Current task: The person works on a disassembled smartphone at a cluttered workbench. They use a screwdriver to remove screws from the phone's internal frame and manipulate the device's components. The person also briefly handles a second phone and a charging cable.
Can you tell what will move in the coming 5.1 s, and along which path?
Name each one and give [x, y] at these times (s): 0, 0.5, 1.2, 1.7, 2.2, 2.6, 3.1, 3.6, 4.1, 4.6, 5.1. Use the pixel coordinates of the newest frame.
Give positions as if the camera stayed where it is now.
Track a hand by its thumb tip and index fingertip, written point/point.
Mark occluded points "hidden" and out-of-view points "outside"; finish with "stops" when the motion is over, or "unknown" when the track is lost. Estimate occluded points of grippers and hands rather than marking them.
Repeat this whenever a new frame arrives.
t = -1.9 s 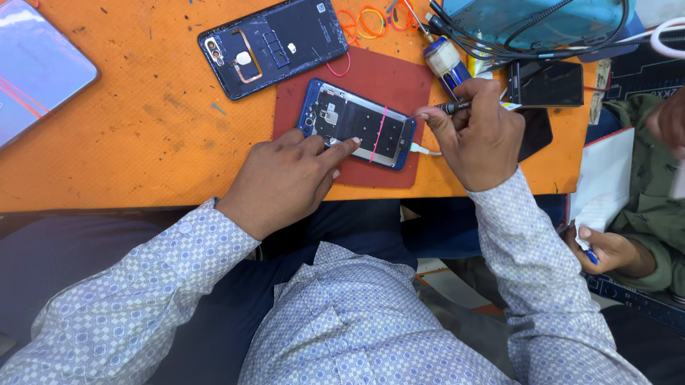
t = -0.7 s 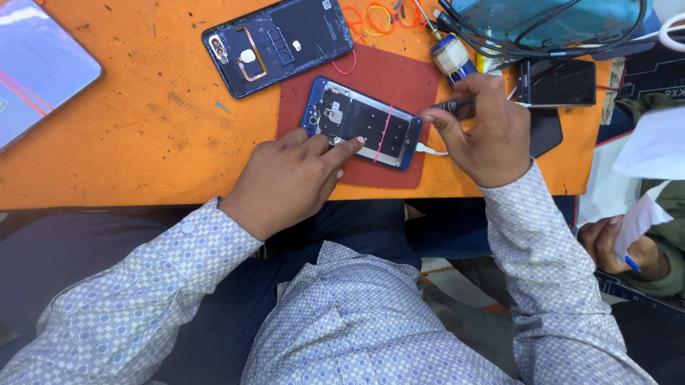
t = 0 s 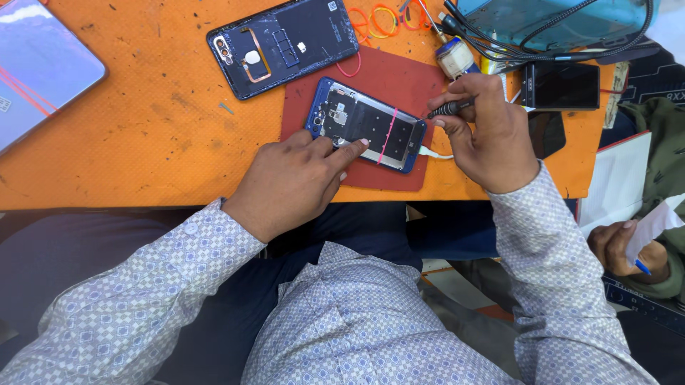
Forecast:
grey precision screwdriver: [452, 108] [451, 121] [364, 143] [362, 149] [456, 135] [459, 135] [457, 135] [450, 133] [444, 130] stops
left hand: [338, 173]/[360, 141] [321, 146]/[324, 125] [300, 138]/[285, 131] [303, 139]/[286, 133] [342, 189]/[360, 155] stops
right hand: [438, 114]/[462, 87] [438, 122]/[483, 102] [346, 149]/[383, 120] [346, 156]/[383, 128] [447, 123]/[490, 111] [449, 122]/[491, 111] [446, 125]/[487, 113] [422, 140]/[465, 113] [421, 138]/[461, 117] [421, 139]/[459, 114] [428, 136]/[456, 118]

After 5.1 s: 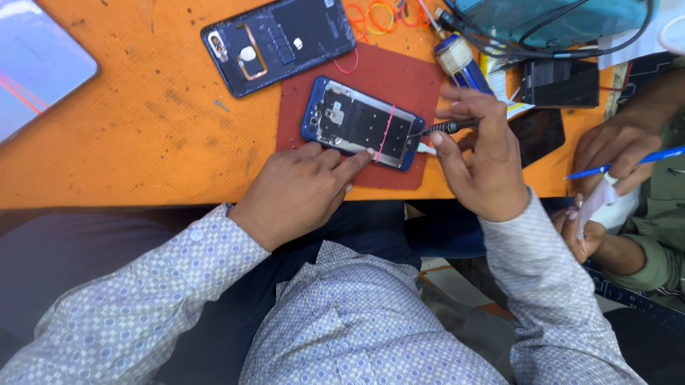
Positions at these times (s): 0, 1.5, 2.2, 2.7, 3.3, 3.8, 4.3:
grey precision screwdriver: [445, 127] [375, 143] [364, 136] [456, 153] [452, 151] [447, 153] [438, 147]
left hand: [343, 182]/[363, 150] [282, 123]/[266, 112] [286, 129]/[271, 124] [340, 189]/[361, 145] [336, 185]/[360, 143] stops
right hand: [430, 132]/[459, 114] [360, 150]/[403, 114] [347, 145]/[390, 108] [447, 148]/[491, 135] [442, 145]/[487, 132] [428, 150]/[472, 137] [416, 149]/[459, 131]

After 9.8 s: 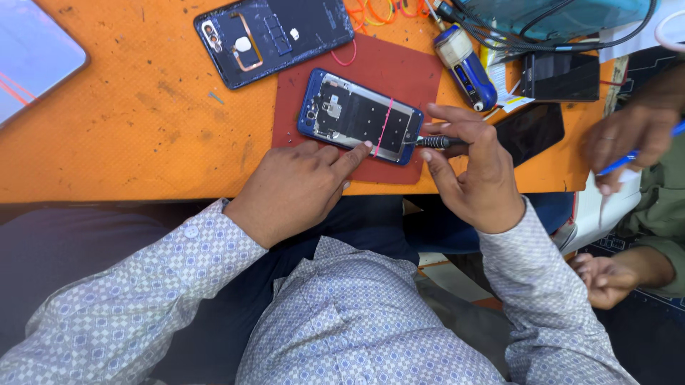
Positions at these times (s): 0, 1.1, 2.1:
grey precision screwdriver: [437, 141] [328, 133] [449, 162]
left hand: [338, 180]/[360, 142] [266, 135]/[245, 124] [366, 199]/[385, 148]
right hand: [422, 151]/[450, 129] [318, 141]/[352, 104] [435, 159]/[488, 141]

